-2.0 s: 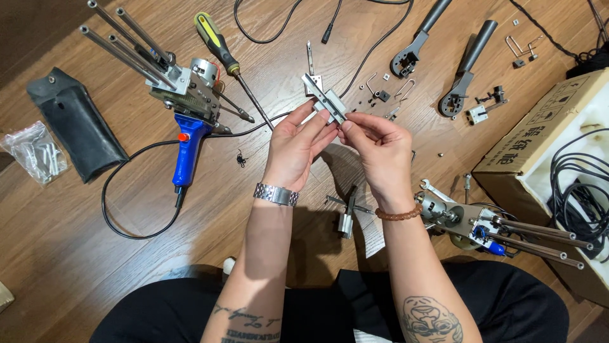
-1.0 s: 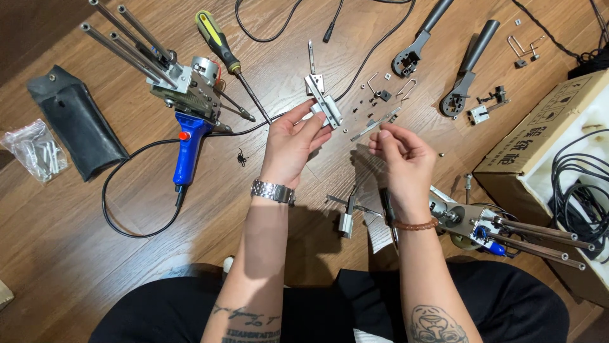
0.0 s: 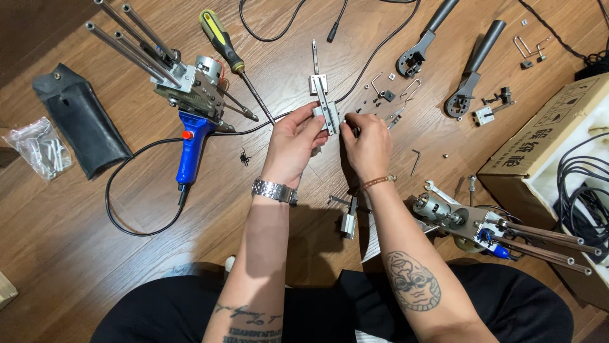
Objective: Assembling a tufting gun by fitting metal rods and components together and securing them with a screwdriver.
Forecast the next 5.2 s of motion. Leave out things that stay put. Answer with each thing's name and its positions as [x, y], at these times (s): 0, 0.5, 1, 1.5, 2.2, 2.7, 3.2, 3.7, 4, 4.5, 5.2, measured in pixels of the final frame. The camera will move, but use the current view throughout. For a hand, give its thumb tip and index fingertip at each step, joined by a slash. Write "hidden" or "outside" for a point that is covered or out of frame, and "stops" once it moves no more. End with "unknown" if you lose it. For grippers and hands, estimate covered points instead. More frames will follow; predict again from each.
silver slider block with rail: [326, 111] [325, 115] [328, 119] [329, 120] [335, 129] [336, 121] [335, 112] [335, 114] [334, 113] [336, 110] [338, 110]
left hand: [322, 119]/[319, 106] [319, 121]/[317, 106] [326, 129]/[324, 108] [325, 130]/[323, 112] [327, 133]/[334, 117] [328, 126]/[330, 110] [331, 122]/[328, 105] stops
right hand: [343, 125]/[346, 117] [339, 137]/[341, 127] [337, 141]/[335, 132] [332, 157]/[330, 151] [355, 122]/[354, 113] [354, 127]/[351, 119] [346, 143]/[353, 131] [348, 139]/[359, 128] [346, 142]/[361, 124] [345, 140]/[370, 118] [347, 139]/[373, 118]

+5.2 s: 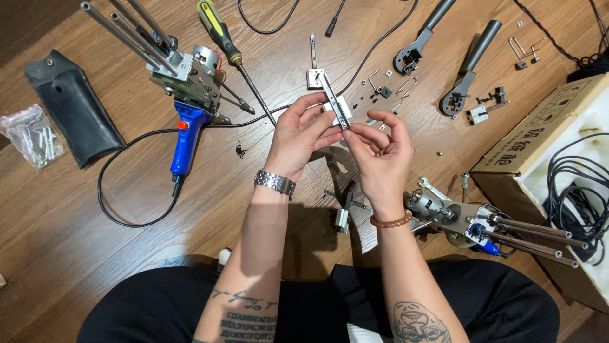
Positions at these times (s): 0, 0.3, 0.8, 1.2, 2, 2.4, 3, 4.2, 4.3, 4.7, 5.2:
silver slider block with rail: [336, 104] [336, 104] [338, 106] [337, 105] [338, 101] [338, 102] [346, 116] [350, 126] [350, 126] [338, 119] [339, 117]
left hand: [332, 114]/[329, 98] [333, 113]/[329, 99] [334, 115]/[330, 101] [332, 115]/[327, 102] [332, 111]/[326, 99] [333, 110]/[327, 99] [339, 118]/[341, 103] [342, 125]/[347, 112] [342, 125]/[347, 112] [328, 117]/[334, 107] [331, 117]/[336, 105]
right hand: [344, 133]/[370, 113] [346, 131]/[370, 115] [349, 132]/[371, 116] [345, 133]/[368, 116] [352, 128]/[365, 121] [352, 130]/[365, 121] [367, 108]/[366, 97] [368, 122]/[351, 111] [368, 123]/[350, 114] [374, 129]/[369, 121] [330, 167]/[326, 162]

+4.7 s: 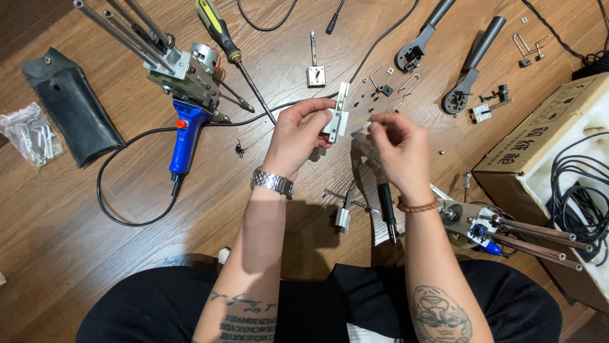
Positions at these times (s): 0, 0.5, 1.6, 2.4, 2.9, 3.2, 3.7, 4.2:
silver slider block with rail: [338, 117] [338, 115] [339, 112] [339, 111] [337, 111] [338, 117] [336, 157] [327, 173]
left hand: [328, 115]/[333, 105] [330, 116]/[335, 103] [333, 116]/[332, 103] [332, 117]/[331, 104] [328, 115]/[331, 102] [330, 123]/[332, 108] [328, 163]/[329, 146] [319, 181]/[321, 163]
right hand: [374, 128]/[370, 119] [329, 166]/[326, 161] [346, 139]/[353, 132] [345, 142]/[355, 131] [364, 156]/[364, 149] [371, 170]/[371, 162] [365, 207]/[360, 196] [359, 209]/[360, 202]

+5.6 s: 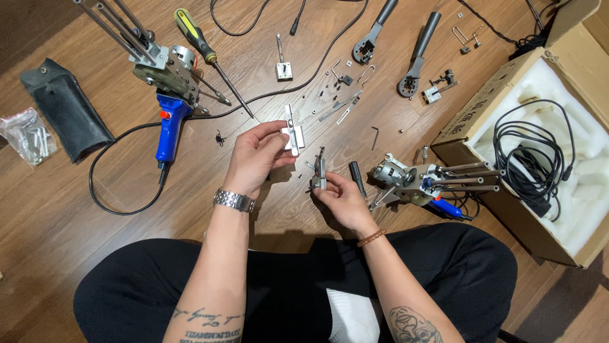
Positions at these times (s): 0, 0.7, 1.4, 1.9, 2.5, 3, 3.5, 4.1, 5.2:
silver slider block with rail: [292, 134] [293, 135] [293, 131] [290, 127] [292, 129] [294, 134] [301, 136] [304, 138] [310, 140]
small black screw: hidden hidden hidden hidden [307, 117] [304, 135] [308, 140] hidden hidden
left hand: [286, 139]/[287, 127] [287, 139]/[288, 127] [285, 136]/[288, 124] [280, 128]/[286, 118] [292, 128]/[293, 118] [292, 134]/[292, 128] [298, 138]/[293, 131] [304, 139]/[301, 134] [304, 147]/[307, 134]
right hand: [313, 192]/[316, 173] [310, 200]/[321, 184] [334, 197]/[332, 177] [329, 89]/[330, 84] [311, 113]/[312, 104] [311, 132]/[308, 121] [314, 142]/[312, 132] [315, 145]/[314, 123] [319, 137]/[320, 119]

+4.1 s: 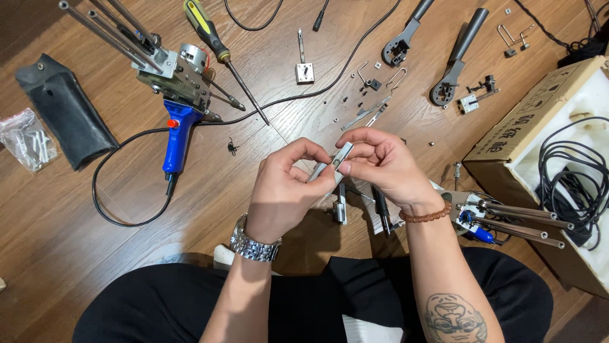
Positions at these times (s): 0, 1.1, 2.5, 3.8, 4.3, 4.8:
silver slider block with rail: [331, 164] [337, 166] [329, 163] [345, 168] [356, 173] [356, 171]
left hand: [333, 171]/[329, 164] [332, 177]/[334, 159] [328, 173]/[328, 163] [351, 182]/[342, 154] [362, 186]/[361, 176] [363, 188]/[365, 173]
right hand: [341, 169]/[341, 143] [347, 162]/[348, 139] [344, 162]/[340, 142] [361, 167]/[359, 145] [366, 175]/[361, 151] [370, 176]/[369, 151]

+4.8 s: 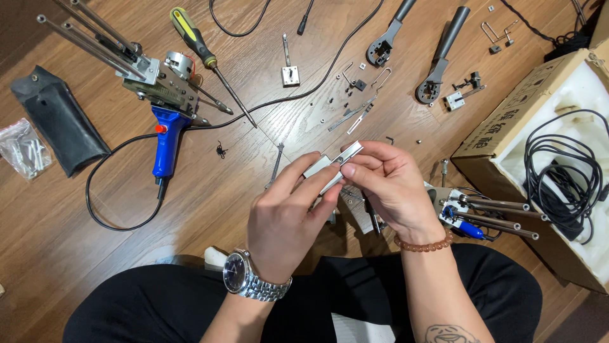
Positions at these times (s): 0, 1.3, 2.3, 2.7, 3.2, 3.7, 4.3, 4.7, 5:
silver slider block with rail: [333, 168] [321, 162] [296, 142] [291, 140] [288, 137] [275, 135] [197, 119] [194, 134] [206, 141]
left hand: [337, 183]/[338, 168] [330, 176]/[325, 153] [293, 145]/[293, 137] [285, 141]/[289, 137] [285, 140]/[287, 132] [269, 136]/[271, 129] [187, 123]/[192, 119] [183, 136]/[189, 125] [195, 149]/[204, 138]
right hand: [348, 172]/[347, 148] [332, 161]/[339, 129] [317, 160]/[315, 143] [341, 157]/[339, 146] [293, 172]/[297, 164] [291, 188]/[294, 191] [294, 196]/[296, 193] [281, 154]/[281, 152] [238, 86]/[241, 74]

